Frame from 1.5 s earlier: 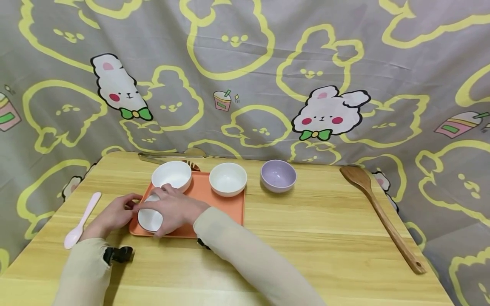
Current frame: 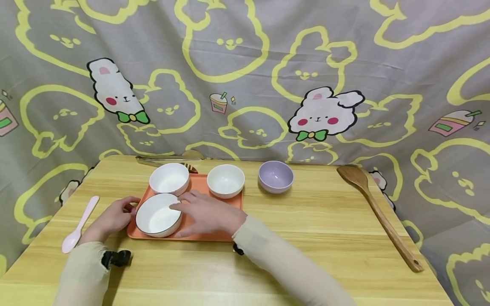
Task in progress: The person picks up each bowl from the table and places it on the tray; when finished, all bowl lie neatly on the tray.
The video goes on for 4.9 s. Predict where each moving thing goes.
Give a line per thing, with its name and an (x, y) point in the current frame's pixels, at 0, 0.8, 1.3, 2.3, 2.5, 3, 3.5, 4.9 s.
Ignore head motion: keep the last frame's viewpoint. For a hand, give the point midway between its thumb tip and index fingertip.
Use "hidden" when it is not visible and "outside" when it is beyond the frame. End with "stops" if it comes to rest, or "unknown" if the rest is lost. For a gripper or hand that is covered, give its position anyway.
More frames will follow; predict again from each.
right hand: (171, 223) (210, 228) (233, 228) (266, 220) (271, 214) (275, 201) (272, 191) (262, 175)

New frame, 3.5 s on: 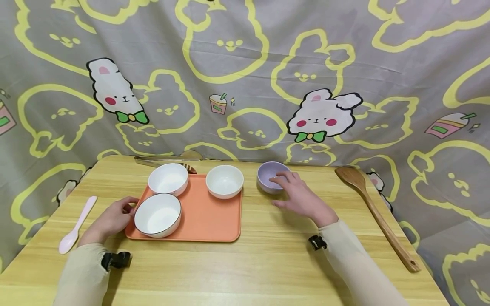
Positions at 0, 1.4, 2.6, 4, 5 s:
purple bowl: (274, 178) (274, 176) (279, 197) (245, 216) (225, 215)
right hand: (271, 192) (261, 176) (267, 200) (232, 223) (212, 224)

